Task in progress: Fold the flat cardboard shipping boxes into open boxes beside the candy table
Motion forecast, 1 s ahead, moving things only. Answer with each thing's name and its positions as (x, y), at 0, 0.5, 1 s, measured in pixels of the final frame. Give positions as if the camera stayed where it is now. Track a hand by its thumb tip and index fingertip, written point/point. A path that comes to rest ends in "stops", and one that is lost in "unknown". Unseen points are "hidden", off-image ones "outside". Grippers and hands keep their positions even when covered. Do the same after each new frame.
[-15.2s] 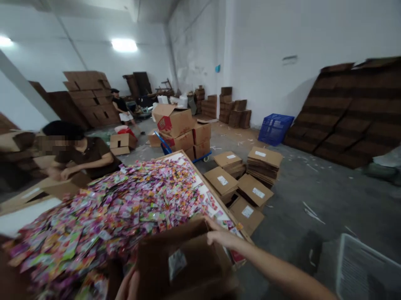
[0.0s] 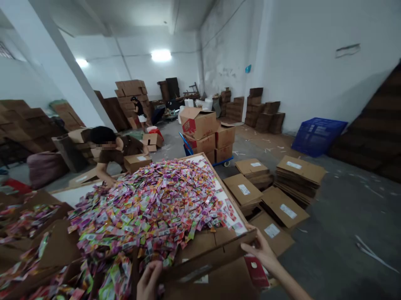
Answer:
left hand: (165, 267)/(163, 268) (167, 262)/(165, 255) (217, 271)/(200, 279)
right hand: (245, 244)/(244, 229) (234, 254)/(220, 234) (216, 246)/(217, 224)

